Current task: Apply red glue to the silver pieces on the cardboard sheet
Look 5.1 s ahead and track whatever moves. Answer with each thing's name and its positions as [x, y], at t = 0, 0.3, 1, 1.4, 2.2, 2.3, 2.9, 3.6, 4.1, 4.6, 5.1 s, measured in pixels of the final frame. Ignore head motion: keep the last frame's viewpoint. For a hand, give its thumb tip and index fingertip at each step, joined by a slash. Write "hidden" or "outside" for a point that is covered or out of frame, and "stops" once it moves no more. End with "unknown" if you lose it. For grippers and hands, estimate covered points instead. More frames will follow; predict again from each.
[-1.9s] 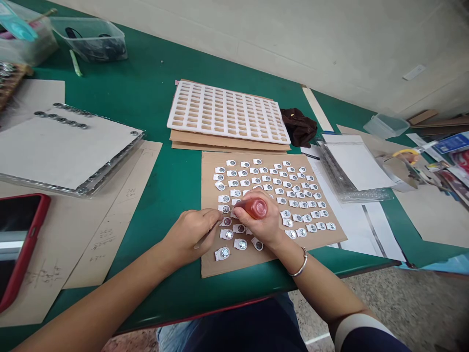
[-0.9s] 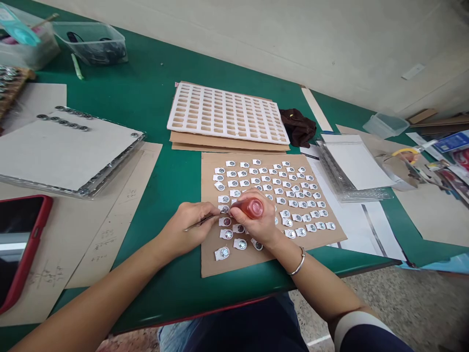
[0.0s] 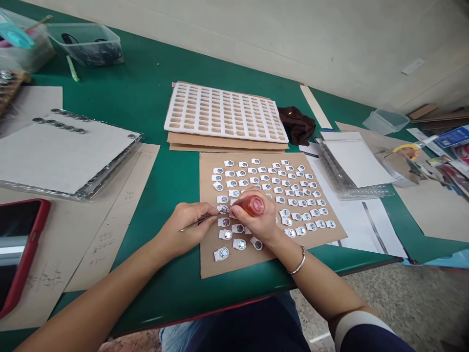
red glue squeeze bottle: [251, 204] [252, 199] [275, 181] [271, 181] [260, 195] [258, 196] [245, 200] [243, 202] [245, 202] [249, 197] [248, 196]
thin metal pick tool: [200, 222] [199, 221] [180, 202] [186, 193] [206, 205] [206, 205] [204, 201] stops
left hand: [202, 220]/[206, 220] [201, 219]/[205, 220] [188, 200]/[186, 199] [188, 198]/[190, 198] [200, 211]/[204, 210] stops
right hand: [219, 210]/[226, 204] [224, 201]/[229, 200] [269, 179]/[262, 174] [260, 183]/[259, 178] [230, 202]/[238, 194] [229, 203]/[237, 194] [217, 209]/[223, 198] [215, 211]/[221, 200] [215, 210]/[222, 201] [221, 202]/[228, 197] [220, 202]/[228, 197]

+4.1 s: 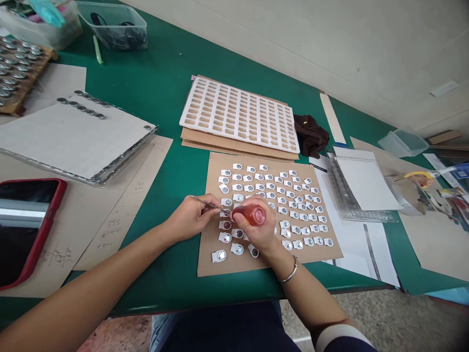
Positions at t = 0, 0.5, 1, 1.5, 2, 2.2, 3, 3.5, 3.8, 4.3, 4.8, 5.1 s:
red glue squeeze bottle: [251, 215] [255, 210] [254, 210] [256, 210] [256, 209] [256, 209] [256, 207] [288, 199] [325, 184] [290, 186] [279, 182] [275, 167]
thin metal pick tool: [210, 204] [209, 205] [209, 205] [209, 206] [209, 205] [209, 205] [209, 206] [206, 211] [192, 187] [207, 200] [198, 207] [207, 198]
left hand: [206, 212]/[208, 212] [206, 212]/[208, 213] [206, 212]/[208, 213] [206, 212]/[208, 212] [206, 212]/[208, 212] [206, 212]/[209, 212] [206, 213]/[209, 212] [205, 217]/[207, 212] [197, 192]/[195, 187] [210, 208]/[209, 206] [200, 205]/[203, 202] [209, 199]/[210, 198]
right hand: [221, 218]/[229, 210] [228, 211]/[235, 207] [227, 211]/[234, 206] [228, 210]/[235, 206] [228, 209]/[235, 205] [228, 208]/[236, 205] [228, 207]/[236, 204] [278, 191]/[267, 192] [332, 174]/[304, 174] [280, 175]/[268, 177] [272, 178]/[264, 178] [265, 161]/[258, 163]

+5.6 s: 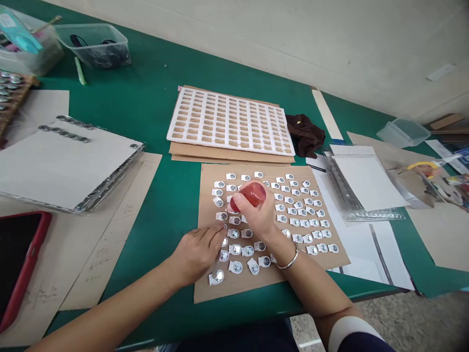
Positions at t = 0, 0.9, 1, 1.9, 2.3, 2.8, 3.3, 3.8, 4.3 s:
red glue squeeze bottle: [249, 197] [234, 203] [234, 203] [233, 204] [233, 204] [235, 203] [236, 201] stops
right hand: [218, 199]/[226, 195] [202, 212]/[212, 205] [202, 213]/[212, 206] [201, 213]/[210, 209] [202, 212]/[212, 208] [203, 210]/[213, 207] [205, 207]/[215, 205] [207, 206]/[217, 204] [208, 207]/[219, 204]

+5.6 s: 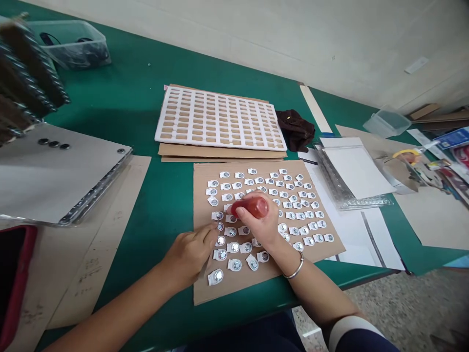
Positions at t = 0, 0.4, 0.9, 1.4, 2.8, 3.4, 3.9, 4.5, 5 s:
red glue squeeze bottle: [251, 206] [242, 208] [240, 210] [239, 211] [255, 212] [248, 213] [246, 214] stops
right hand: [223, 212]/[231, 203] [213, 213]/[220, 206] [211, 215]/[218, 209] [211, 216]/[218, 210] [228, 216]/[234, 206] [221, 218]/[227, 209] [218, 219]/[224, 211] [217, 222]/[223, 212] [217, 223]/[223, 214]

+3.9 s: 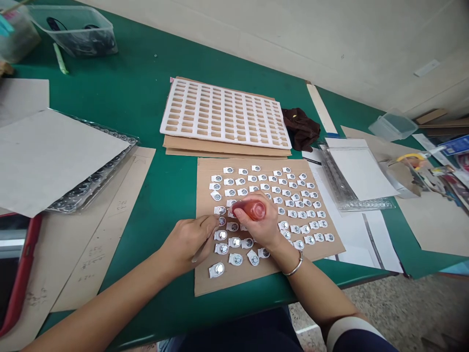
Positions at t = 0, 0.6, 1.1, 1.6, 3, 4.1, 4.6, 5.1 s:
thin metal pick tool: [207, 241] [207, 240] [207, 238] [206, 237] [202, 228] stops

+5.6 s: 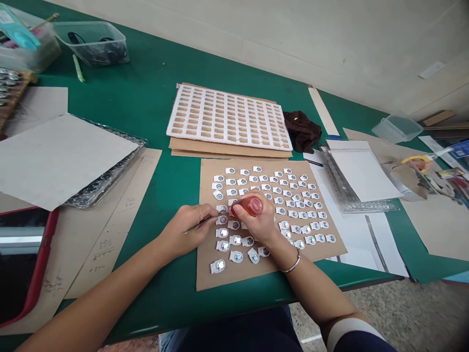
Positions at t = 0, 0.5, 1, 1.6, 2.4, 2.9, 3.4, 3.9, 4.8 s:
red glue squeeze bottle: [248, 205] [268, 195] [252, 203] [252, 203] [307, 190] [354, 194] [360, 199] [332, 192] [296, 188]
thin metal pick tool: [203, 223] [203, 223] [203, 223] [203, 222] [176, 194] [196, 201] [199, 209] [205, 234] [213, 227]
cardboard sheet with silver pieces: [262, 214] [262, 214] [262, 214] [262, 214] [262, 214] [262, 214] [262, 214] [281, 218] [293, 230]
left hand: [202, 221]/[204, 223] [201, 223]/[204, 223] [200, 222]/[204, 224] [202, 221]/[204, 223] [180, 194]/[175, 190] [195, 201]/[186, 200] [205, 212]/[194, 212] [212, 236]/[207, 233] [209, 227]/[211, 222]
right hand: [221, 209]/[228, 206] [249, 194]/[246, 194] [225, 206]/[231, 204] [226, 205]/[232, 204] [303, 180]/[289, 183] [361, 185]/[330, 185] [372, 192]/[334, 193] [335, 182]/[303, 182] [285, 182]/[271, 179]

